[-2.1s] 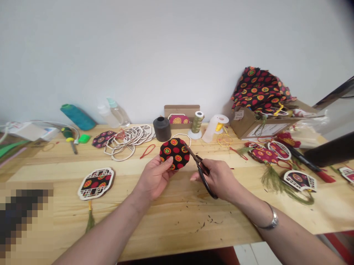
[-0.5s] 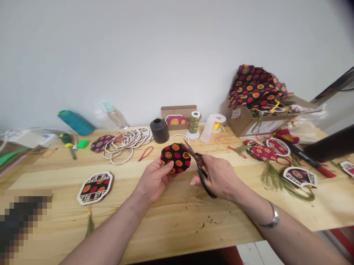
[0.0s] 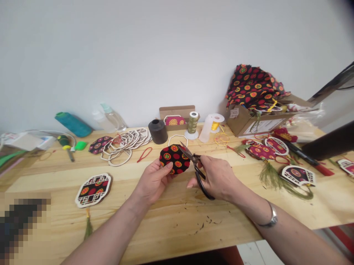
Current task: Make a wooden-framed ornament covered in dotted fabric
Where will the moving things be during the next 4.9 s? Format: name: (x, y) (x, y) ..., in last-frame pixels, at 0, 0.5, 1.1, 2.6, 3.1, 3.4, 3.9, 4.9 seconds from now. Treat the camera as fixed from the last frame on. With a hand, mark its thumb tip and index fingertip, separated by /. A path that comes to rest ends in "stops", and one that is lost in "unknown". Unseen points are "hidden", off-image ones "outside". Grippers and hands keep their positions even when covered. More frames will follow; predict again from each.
black dotted fabric-covered octagonal frame: (175, 160) (175, 159) (173, 158) (183, 171) (187, 173) (188, 173) (189, 190) (172, 162)
black scissors: (197, 166) (197, 165) (198, 165) (209, 154) (210, 154) (212, 151) (204, 164) (206, 164)
left hand: (177, 162)/(177, 157) (176, 162)/(176, 157) (175, 160)/(175, 155) (171, 173)/(183, 171) (173, 174)/(187, 171) (163, 157)/(164, 145) (188, 193)/(195, 179) (172, 163)/(173, 153)
right hand: (183, 178)/(199, 168) (183, 177)/(200, 169) (186, 171)/(204, 172) (196, 154)/(204, 169) (194, 169)/(204, 162) (196, 169)/(206, 161) (195, 186)/(201, 177) (202, 169)/(205, 176)

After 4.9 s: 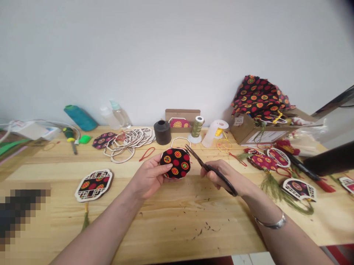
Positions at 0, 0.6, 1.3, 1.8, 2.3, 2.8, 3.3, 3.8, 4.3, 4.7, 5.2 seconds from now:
black dotted fabric-covered octagonal frame: (175, 163) (176, 163) (176, 164) (176, 164) (176, 164) (175, 163) (174, 163) (174, 163) (174, 166) (178, 170) (179, 172)
black scissors: (210, 169) (211, 171) (211, 171) (211, 172) (210, 172) (211, 172) (211, 172) (211, 171) (212, 173) (213, 175) (214, 176)
left hand: (176, 165)/(177, 155) (178, 165)/(178, 156) (177, 166)/(178, 155) (176, 166)/(178, 155) (176, 166)/(178, 155) (175, 166)/(177, 155) (173, 166)/(175, 154) (173, 165)/(176, 154) (175, 168)/(178, 156) (178, 172)/(182, 162) (179, 174)/(183, 163)
right hand: (207, 173)/(208, 181) (209, 177)/(210, 185) (209, 177)/(206, 184) (206, 180)/(209, 183) (204, 181)/(208, 183) (203, 180)/(209, 184) (201, 179)/(212, 184) (199, 178)/(215, 183) (209, 177)/(214, 184) (207, 180)/(214, 185) (207, 184)/(216, 186)

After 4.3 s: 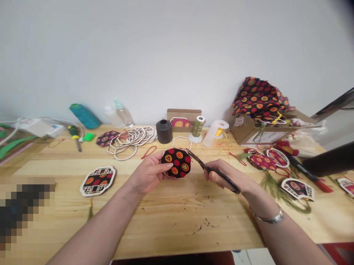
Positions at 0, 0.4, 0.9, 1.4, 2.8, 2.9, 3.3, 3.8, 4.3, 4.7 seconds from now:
black dotted fabric-covered octagonal frame: (176, 163) (179, 168) (180, 170) (180, 172) (181, 175) (181, 175) (182, 176) (183, 176) (183, 175) (189, 191)
left hand: (176, 165)/(179, 154) (179, 169)/(183, 160) (180, 171)/(184, 161) (181, 174)/(185, 162) (181, 175)/(185, 166) (182, 176)/(186, 167) (182, 179)/(187, 167) (183, 179)/(188, 168) (182, 178)/(187, 167) (188, 191)/(193, 166)
right hand: (209, 174)/(214, 181) (207, 177)/(214, 182) (207, 180)/(216, 184) (207, 182)/(221, 184) (209, 185)/(218, 183) (207, 186)/(216, 183) (202, 190)/(217, 186) (201, 187)/(215, 188) (203, 173)/(218, 176) (196, 187)/(201, 176)

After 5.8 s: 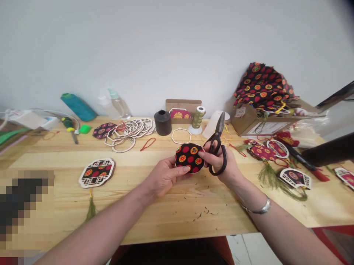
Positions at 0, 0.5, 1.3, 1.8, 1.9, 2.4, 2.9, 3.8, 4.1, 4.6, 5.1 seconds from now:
black dotted fabric-covered octagonal frame: (190, 158) (186, 161) (178, 154) (178, 154) (178, 154) (178, 154) (178, 154) (178, 154) (178, 154) (184, 161) (185, 167)
black scissors: (217, 144) (212, 148) (211, 160) (210, 161) (210, 161) (210, 162) (210, 162) (209, 162) (209, 161) (215, 148) (212, 153)
left hand: (193, 168)/(192, 158) (192, 163)/(190, 157) (182, 156)/(181, 150) (182, 156)/(182, 151) (182, 156)/(182, 151) (182, 156)/(182, 152) (183, 157)/(182, 151) (182, 157)/(183, 151) (182, 156)/(182, 151) (188, 165)/(191, 158) (190, 170)/(193, 164)
right hand: (198, 153)/(205, 151) (192, 156)/(200, 154) (207, 166)/(208, 170) (207, 168)/(210, 172) (208, 169)/(210, 172) (207, 170)/(213, 172) (208, 170)/(213, 171) (207, 171)/(215, 171) (204, 168)/(217, 170) (202, 153)/(210, 157) (195, 170)/(199, 158)

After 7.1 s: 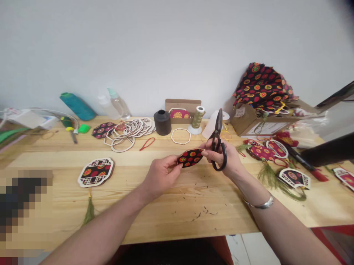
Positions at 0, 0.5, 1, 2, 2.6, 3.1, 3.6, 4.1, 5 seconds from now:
black dotted fabric-covered octagonal frame: (190, 158) (186, 153) (183, 159) (183, 165) (184, 165) (171, 148) (168, 145) (176, 152) (187, 174)
black scissors: (218, 141) (214, 146) (243, 161) (248, 161) stops
left hand: (182, 164)/(188, 161) (173, 160)/(182, 155) (173, 163)/(181, 157) (189, 178)/(180, 144) (187, 176)/(181, 144) (175, 156)/(151, 127) (173, 155)/(146, 127) (182, 163)/(158, 132) (172, 161)/(174, 146)
right hand: (200, 154)/(206, 147) (200, 148)/(207, 155) (245, 164)/(245, 164) (201, 149)/(186, 138) (205, 150)/(188, 140) (188, 165)/(178, 150) (177, 189)/(179, 151) (185, 173)/(183, 153) (204, 156)/(191, 155)

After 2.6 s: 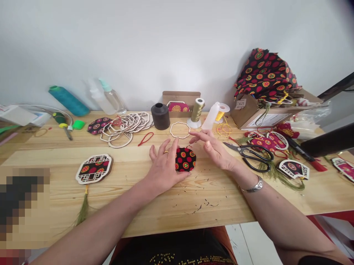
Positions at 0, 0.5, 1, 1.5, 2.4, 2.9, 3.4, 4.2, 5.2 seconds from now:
black dotted fabric-covered octagonal frame: (184, 159) (169, 142) (167, 139) (175, 146) (187, 168) stops
left hand: (187, 170)/(180, 138) (174, 150)/(148, 120) (173, 149)/(143, 120) (182, 157)/(156, 125) (172, 155)/(173, 140) (168, 166)/(179, 155) (164, 161)/(174, 151) (170, 166)/(183, 160) (179, 175)/(184, 155)
right hand: (205, 143)/(187, 133) (188, 159)/(177, 144) (177, 183)/(178, 145) (185, 167)/(183, 147) (204, 149)/(190, 149) (204, 158)/(193, 163) (204, 158)/(190, 162) (210, 156)/(200, 164) (205, 171)/(206, 182)

